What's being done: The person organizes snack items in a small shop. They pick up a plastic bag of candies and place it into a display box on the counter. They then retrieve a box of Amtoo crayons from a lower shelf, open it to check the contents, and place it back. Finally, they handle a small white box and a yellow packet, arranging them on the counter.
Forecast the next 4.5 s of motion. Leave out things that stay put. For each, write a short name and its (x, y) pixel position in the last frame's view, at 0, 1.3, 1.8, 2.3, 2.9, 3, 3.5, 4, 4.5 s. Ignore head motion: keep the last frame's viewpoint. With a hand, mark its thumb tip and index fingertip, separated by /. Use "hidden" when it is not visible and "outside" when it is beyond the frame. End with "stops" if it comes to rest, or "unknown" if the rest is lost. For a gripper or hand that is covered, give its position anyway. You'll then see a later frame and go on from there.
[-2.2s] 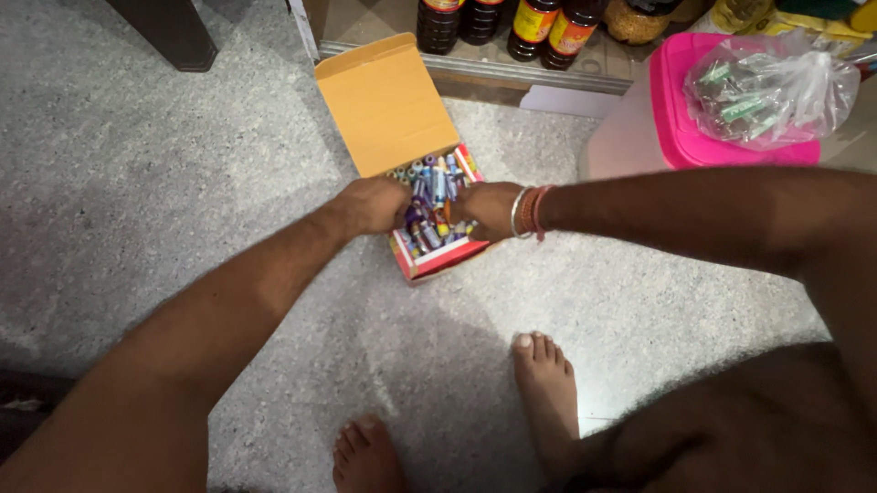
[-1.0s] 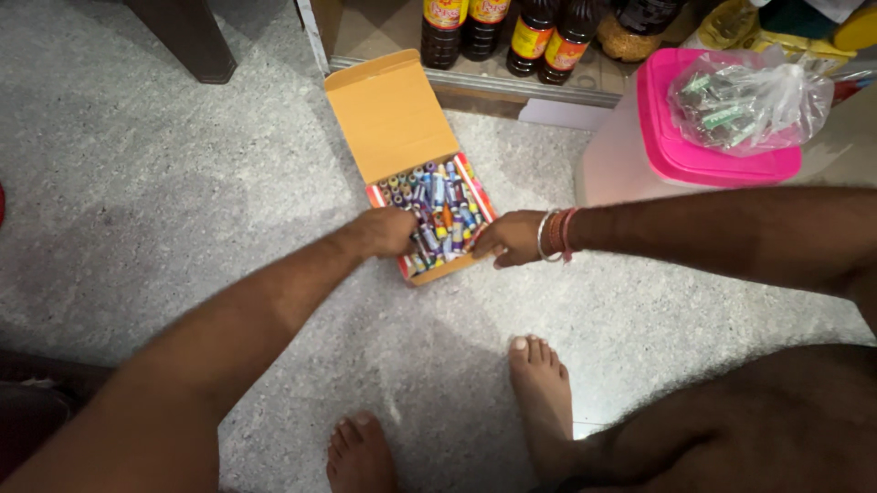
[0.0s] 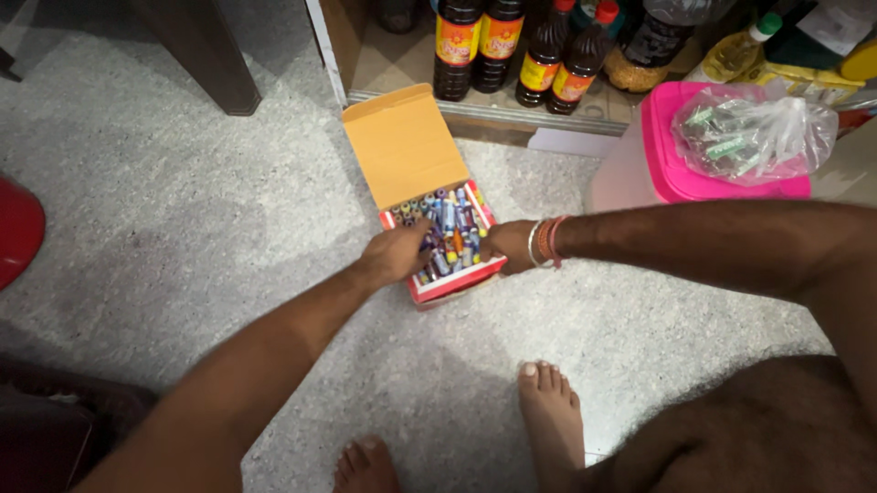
red floral Amtoo box: (441, 241) (445, 263) (436, 249) (436, 251) (432, 257) (435, 262) (466, 257) outside outside
left hand: (427, 256)/(425, 232) (390, 233)/(386, 227) (388, 241)/(377, 219) (391, 237)/(371, 220) (434, 299)/(394, 284) (436, 301)/(397, 286) (437, 263)/(413, 266) (568, 116)/(527, 60) outside
right hand: (502, 274)/(486, 260) (492, 156)/(489, 172) (499, 268)/(475, 218) (500, 270)/(485, 231) (494, 272)/(490, 239) (494, 273)/(497, 233) (499, 249)/(522, 218) (677, 104)/(732, 68) outside

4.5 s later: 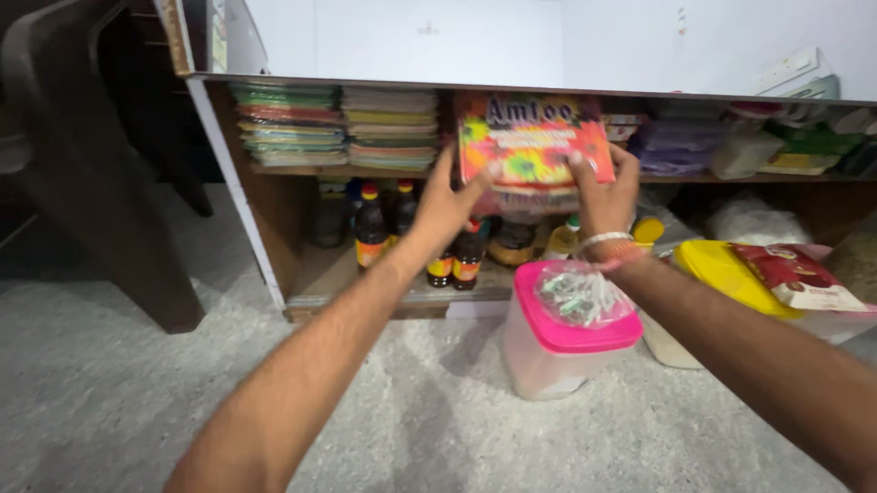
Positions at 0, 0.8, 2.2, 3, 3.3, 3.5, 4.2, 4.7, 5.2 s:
red floral Amtoo box: (532, 144) (491, 125) stops
left hand: (489, 177)/(463, 150) (468, 204)/(467, 163) (431, 295)/(428, 252) (428, 289)/(424, 261) (391, 276)/(392, 256) (377, 270)/(380, 253) (364, 274)/(366, 257) (371, 277)/(369, 257) (368, 304)/(367, 275)
right hand: (574, 161)/(601, 149) (496, 143)/(543, 116) (426, 323)/(433, 252) (424, 331)/(429, 259) (390, 319)/(385, 249) (378, 314)/(371, 247) (373, 308)/(362, 248) (381, 306)/(369, 250) (394, 302)/(383, 249)

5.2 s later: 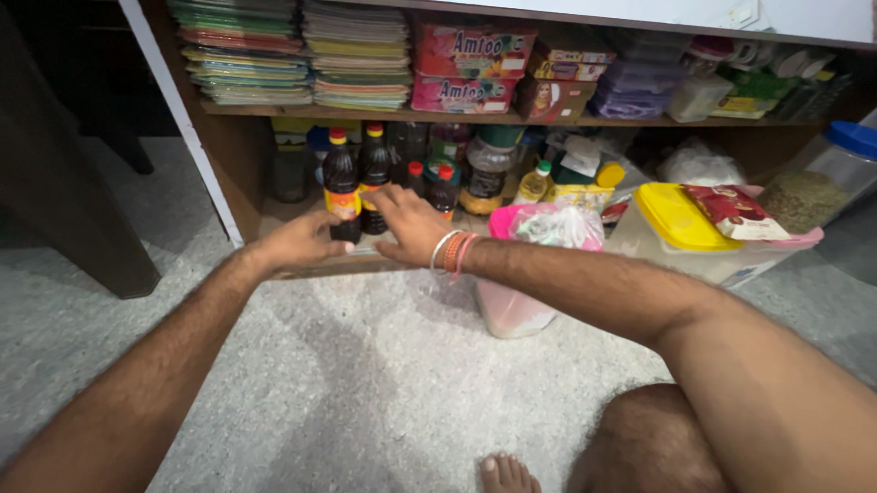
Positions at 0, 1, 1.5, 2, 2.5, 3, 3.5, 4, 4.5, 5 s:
left hand: (349, 250)/(345, 222) (360, 242)/(355, 204) (416, 260)/(413, 227) (446, 292)/(444, 260) (521, 309)/(496, 275) (493, 306)/(477, 274) (759, 82)/(746, 3) unknown
right hand: (378, 245)/(365, 191) (370, 249)/(357, 192) (422, 267)/(416, 214) (503, 227)/(494, 198) (508, 271)/(491, 234) (487, 249)/(484, 212) outside/(703, 23) unknown

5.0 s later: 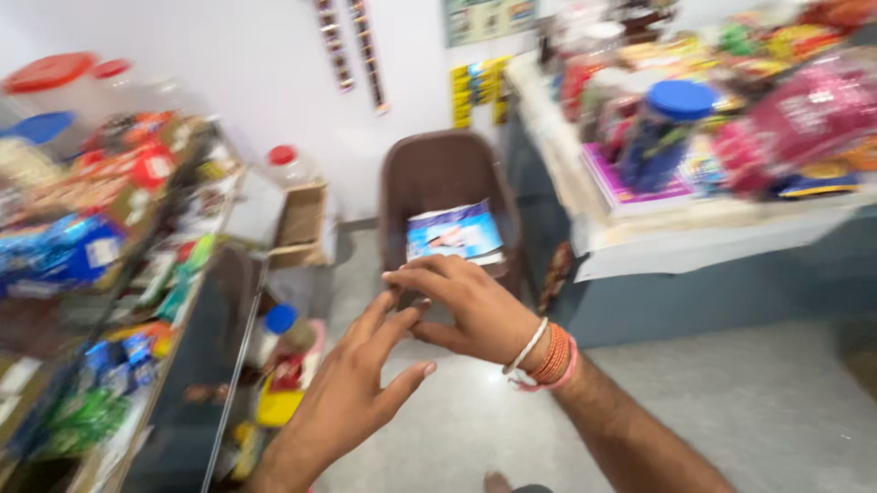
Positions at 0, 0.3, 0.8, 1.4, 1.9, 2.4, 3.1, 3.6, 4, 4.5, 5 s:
left hand: (428, 372)/(416, 311) (556, 309)/(557, 251) (673, 252)/(689, 198) outside outside outside outside outside outside outside outside
right hand: (414, 333)/(389, 278) (549, 271)/(540, 211) (664, 229)/(683, 162) outside outside outside outside outside outside outside outside

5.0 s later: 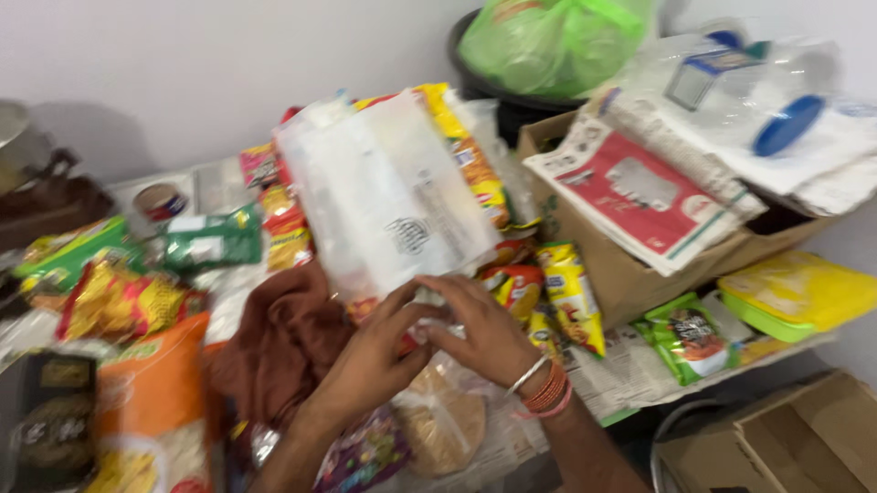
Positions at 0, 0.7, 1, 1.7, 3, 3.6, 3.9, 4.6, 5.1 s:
left hand: (431, 351)/(439, 316) (417, 334)/(412, 301) (416, 346)/(404, 310) (365, 269)/(366, 257) (383, 301)/(396, 272) (412, 316)/(428, 288) (422, 322)/(432, 295) (420, 349)/(422, 319) (218, 431)/(212, 394)
right hand: (428, 332)/(422, 277) (412, 323)/(399, 269) (404, 332)/(387, 282) (379, 281)/(366, 238) (395, 312)/(386, 256) (422, 322)/(421, 267) (431, 329)/(428, 276) (431, 356)/(416, 304) (218, 441)/(198, 379)

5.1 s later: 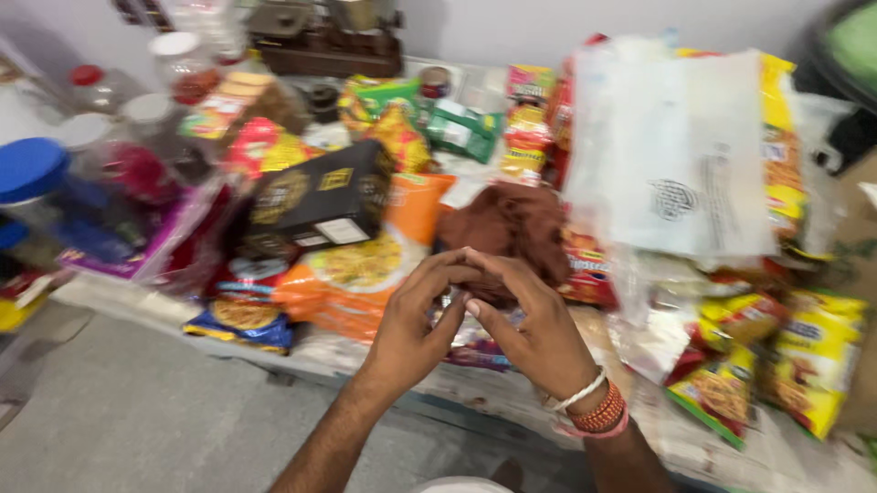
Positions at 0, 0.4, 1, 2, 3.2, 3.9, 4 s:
left hand: (462, 301)/(473, 272) (132, 316)/(129, 285) outside outside outside outside outside
right hand: (469, 308)/(471, 256) (122, 328)/(114, 273) outside outside outside outside outside

